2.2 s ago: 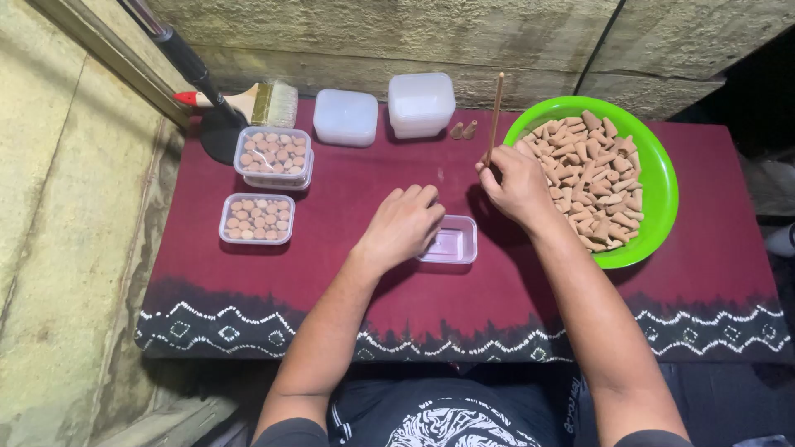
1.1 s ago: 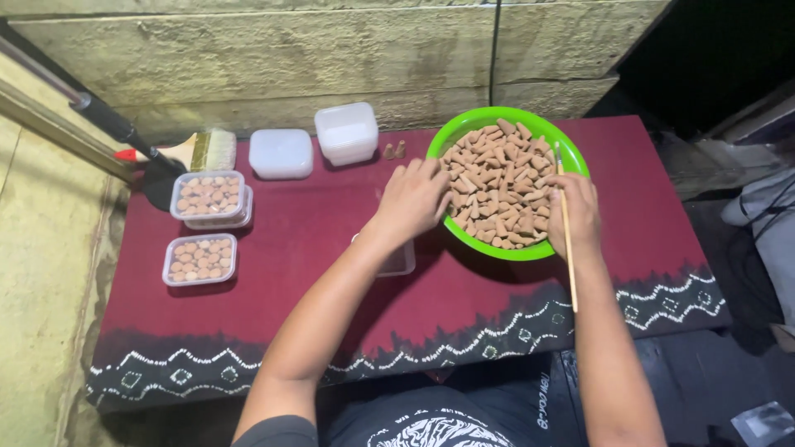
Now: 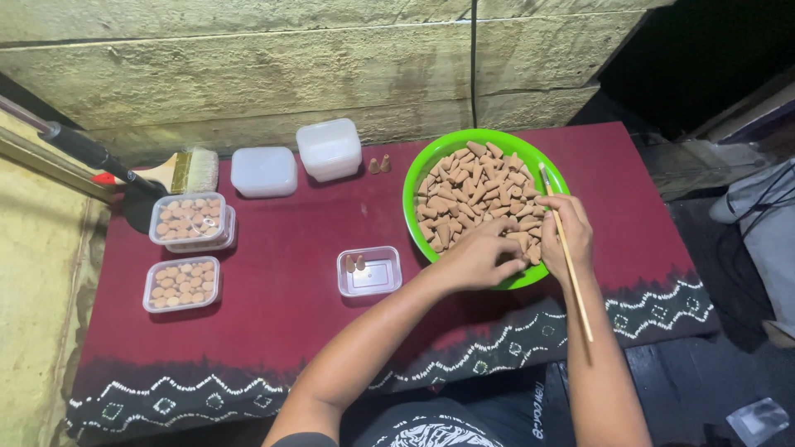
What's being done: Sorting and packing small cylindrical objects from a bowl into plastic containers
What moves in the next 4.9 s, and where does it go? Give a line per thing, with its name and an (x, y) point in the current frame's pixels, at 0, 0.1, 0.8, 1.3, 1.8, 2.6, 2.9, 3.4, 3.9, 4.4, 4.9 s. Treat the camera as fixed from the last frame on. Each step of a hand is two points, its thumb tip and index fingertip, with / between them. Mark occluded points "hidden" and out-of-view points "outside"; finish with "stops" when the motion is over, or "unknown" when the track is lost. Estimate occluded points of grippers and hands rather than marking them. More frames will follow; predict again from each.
thin long-handled wooden paintbrush: (565, 248) (565, 250) (567, 249) (566, 249) (571, 249) (573, 247) (575, 246) (577, 245) (577, 244) (612, 252) (559, 279)
left hand: (522, 267)/(518, 264) (514, 248)/(515, 226) (465, 185)/(469, 160) (475, 205)/(486, 209) (472, 168)/(477, 157) (465, 222)/(468, 216) (471, 199)/(471, 190) (516, 227)/(513, 220) (475, 213)/(476, 214) (474, 198)/(477, 189) (469, 197)/(475, 192)
right hand: (551, 211)/(539, 200) (553, 212)/(539, 201) (554, 216)/(540, 203) (553, 215)/(539, 201) (551, 212)/(537, 201) (544, 210)/(532, 200) (544, 209)/(533, 198) (548, 208)/(535, 196) (547, 208)/(536, 197) (547, 218)/(536, 215) (512, 233)/(505, 221)

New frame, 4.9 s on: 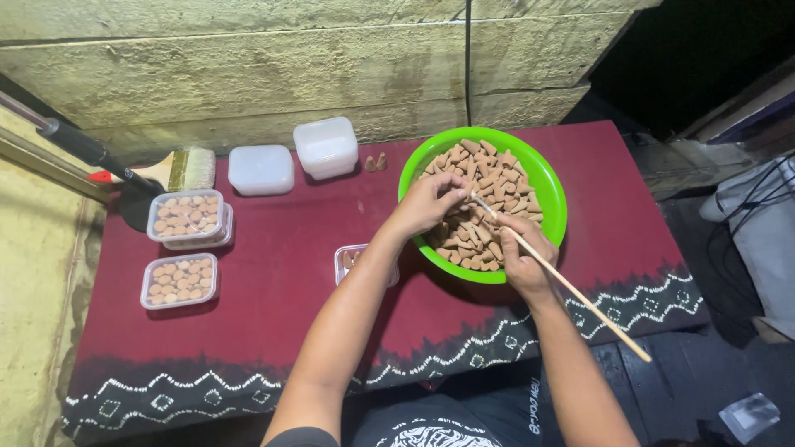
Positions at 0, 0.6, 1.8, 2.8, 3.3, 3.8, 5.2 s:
left hand: (464, 192)/(470, 188) (464, 197)/(473, 195) (464, 200)/(473, 194) (466, 200)/(476, 185) (469, 201)/(477, 187) (466, 194)/(476, 190) (367, 260)/(364, 256)

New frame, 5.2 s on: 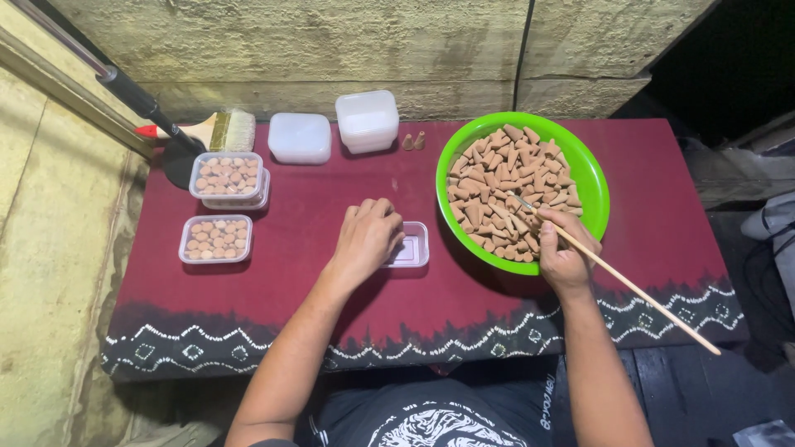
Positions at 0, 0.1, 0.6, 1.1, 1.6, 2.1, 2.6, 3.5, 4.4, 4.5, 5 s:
thin long-handled wooden paintbrush: (609, 267) (609, 268) (609, 268) (603, 274) (604, 266) (611, 265) (637, 251) (621, 225) (622, 257) (616, 258) (619, 262)
left hand: (399, 237)/(395, 233) (399, 237)/(394, 234) (398, 237)/(392, 231) (382, 206)/(369, 224) (321, 191)/(329, 195) (326, 193)/(333, 197) (329, 192)/(337, 195) (556, 221)/(558, 207) (516, 184)/(520, 178) (516, 182)/(522, 177) (519, 185)/(527, 181)
right hand: (547, 218)/(536, 211) (547, 219)/(537, 210) (544, 221)/(535, 213) (552, 220)/(539, 211) (554, 221)/(542, 210) (557, 216)/(543, 207) (581, 211)/(569, 200) (603, 183)/(596, 173) (574, 211)/(573, 200) (568, 208)/(564, 198) (570, 214)/(564, 206)

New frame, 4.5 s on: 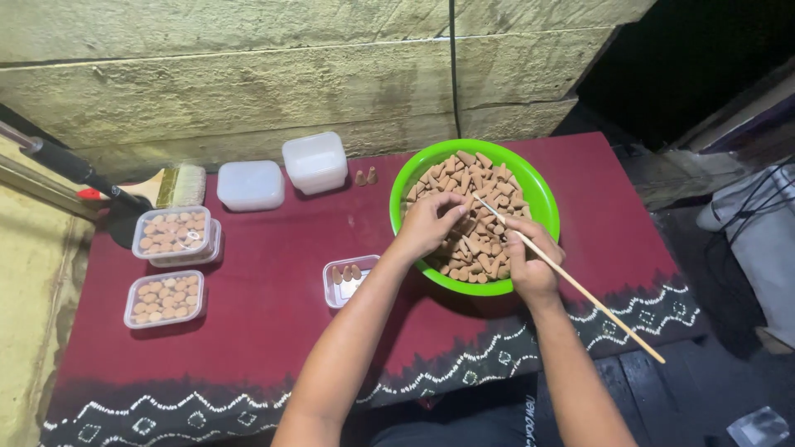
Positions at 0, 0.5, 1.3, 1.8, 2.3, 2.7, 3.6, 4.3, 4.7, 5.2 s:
right hand: (512, 229)/(506, 219) (515, 234)/(508, 227) (511, 235)/(502, 232) (506, 235)/(498, 233) (511, 233)/(503, 228) stops

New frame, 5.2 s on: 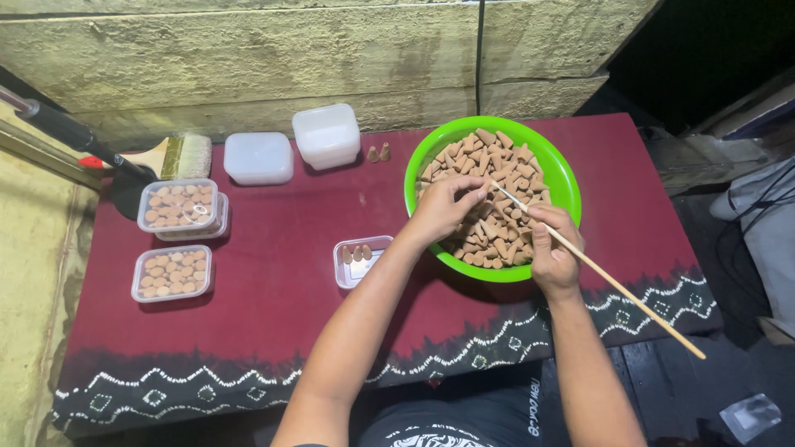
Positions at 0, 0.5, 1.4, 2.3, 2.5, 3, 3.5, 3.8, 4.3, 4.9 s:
brown incense cone: (487, 184) (486, 187) (487, 186) (485, 186) (486, 186) (479, 193) (485, 197) (484, 198) (452, 184) (368, 259)
left hand: (485, 191)/(490, 180) (475, 189)/(490, 181) (489, 202)/(490, 189) (488, 197)/(489, 183) (488, 192)/(494, 184) (474, 183)/(476, 172) (482, 182)/(474, 178) (481, 181)/(472, 177) (446, 181)/(441, 167) (368, 252)/(371, 249)

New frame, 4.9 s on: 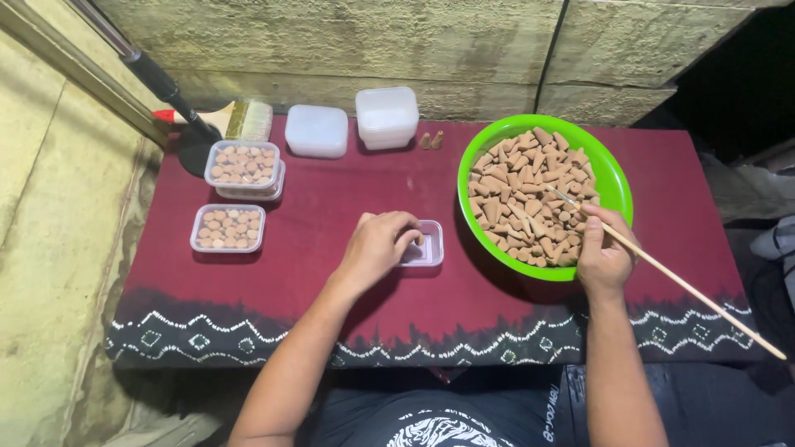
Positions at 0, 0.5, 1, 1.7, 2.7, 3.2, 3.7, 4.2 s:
thin long-handled wooden paintbrush: (660, 267) (658, 266) (656, 265) (670, 270) (681, 260) (678, 257) (678, 253) (669, 262)
left hand: (418, 233)/(421, 230) (420, 238)/(417, 236) (422, 236)/(417, 232) (429, 224)/(435, 210) (539, 191)/(538, 185) (540, 196)/(543, 188) stops
right hand: (593, 216)/(582, 209) (593, 216)/(582, 209) (591, 215)/(580, 206) (623, 219)/(612, 207) (644, 217)/(634, 201) (604, 223)/(592, 220) (591, 220)/(580, 218) (591, 222)/(577, 218)

